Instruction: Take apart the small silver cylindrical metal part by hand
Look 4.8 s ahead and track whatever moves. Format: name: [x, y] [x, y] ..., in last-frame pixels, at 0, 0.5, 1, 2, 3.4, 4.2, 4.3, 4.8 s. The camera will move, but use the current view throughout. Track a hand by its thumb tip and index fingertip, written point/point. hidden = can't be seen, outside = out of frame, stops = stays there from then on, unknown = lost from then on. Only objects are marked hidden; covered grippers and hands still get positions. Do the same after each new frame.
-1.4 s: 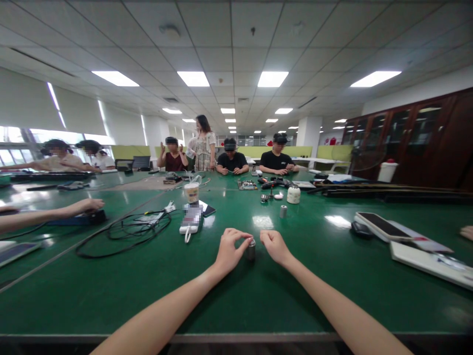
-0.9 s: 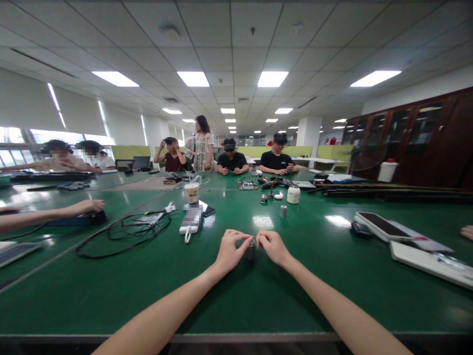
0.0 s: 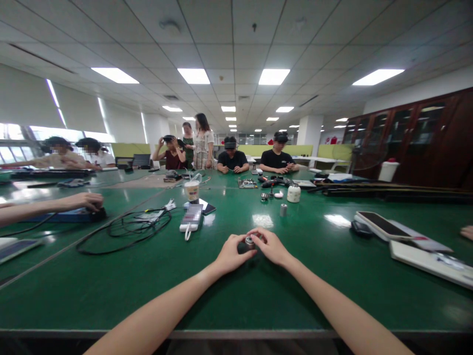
right hand: [252, 237]/[247, 236] [250, 234]/[248, 235] [259, 239]/[260, 236] [251, 235]/[248, 235] [250, 239]/[246, 237] [259, 234]/[260, 232] [260, 237]/[260, 234] [255, 234]/[255, 234]

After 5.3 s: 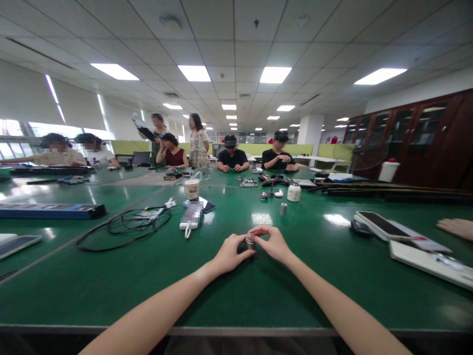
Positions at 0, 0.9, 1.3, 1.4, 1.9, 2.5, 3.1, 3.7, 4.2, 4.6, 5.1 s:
left hand: [254, 253]/[253, 239] [255, 254]/[255, 240] [255, 251]/[252, 230] [254, 246]/[254, 231] [248, 232]/[250, 232] [243, 233]/[244, 233] [251, 236]/[253, 236] [251, 235]/[251, 235] [252, 238]/[254, 235] [256, 247]/[253, 236] [257, 249]/[255, 241]
right hand: [249, 237]/[248, 234] [255, 228]/[253, 224] [254, 228]/[251, 225] [254, 226]/[252, 225] [251, 230]/[249, 230] [250, 233]/[248, 233] [250, 233]/[248, 235] [249, 234]/[248, 236] [249, 234]/[248, 237] [254, 226]/[249, 233] [258, 222]/[256, 235]

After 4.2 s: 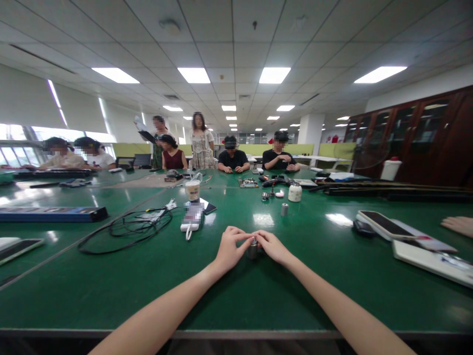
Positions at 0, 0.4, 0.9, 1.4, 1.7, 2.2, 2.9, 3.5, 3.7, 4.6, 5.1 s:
left hand: [253, 238]/[255, 236] [257, 248]/[254, 237] stops
right hand: [250, 234]/[249, 237] [255, 227]/[250, 234] [258, 223]/[257, 236] [261, 222]/[256, 229] [262, 222]/[259, 235] [261, 222]/[259, 237] [263, 221]/[261, 237] [260, 222]/[258, 237] [260, 222]/[257, 237] [262, 221]/[261, 229] [261, 222]/[258, 232]

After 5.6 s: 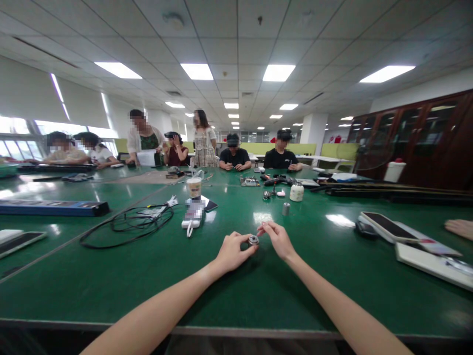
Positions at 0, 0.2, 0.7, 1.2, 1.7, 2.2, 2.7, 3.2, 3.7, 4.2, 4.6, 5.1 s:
right hand: [262, 222]/[258, 232] [262, 222]/[258, 234] [262, 222]/[256, 232] [258, 226]/[255, 218] [258, 226]/[259, 218] [258, 227]/[255, 223] [256, 229]/[251, 223] [258, 227]/[253, 224] [257, 228]/[252, 223] [254, 233]/[249, 226] [258, 228]/[254, 224] [255, 232]/[250, 225]

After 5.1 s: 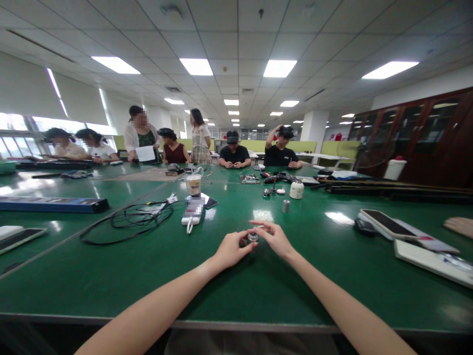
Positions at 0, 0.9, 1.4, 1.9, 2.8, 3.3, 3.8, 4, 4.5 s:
right hand: [254, 228]/[250, 222] [258, 223]/[253, 223] [252, 234]/[251, 224] [257, 233]/[257, 233] [256, 227]/[256, 223] [255, 232]/[252, 231] stops

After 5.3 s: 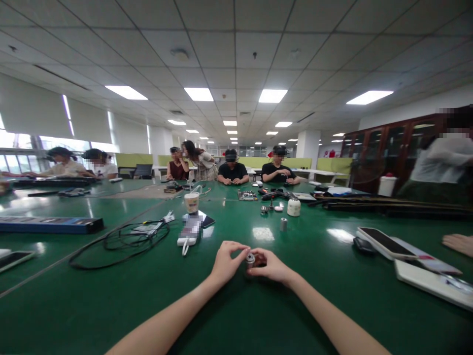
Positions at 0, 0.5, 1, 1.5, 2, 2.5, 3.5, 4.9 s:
left hand: [247, 250]/[249, 249] [240, 250]/[241, 250] [252, 254]/[253, 254] [250, 254]/[253, 255] [253, 267]/[250, 257] stops
right hand: [248, 274]/[246, 256] [247, 275]/[246, 259] [247, 275]/[248, 262] [248, 276]/[247, 262] [259, 256]/[250, 239] [252, 256]/[248, 245] [249, 251]/[249, 245] [249, 252]/[247, 250]

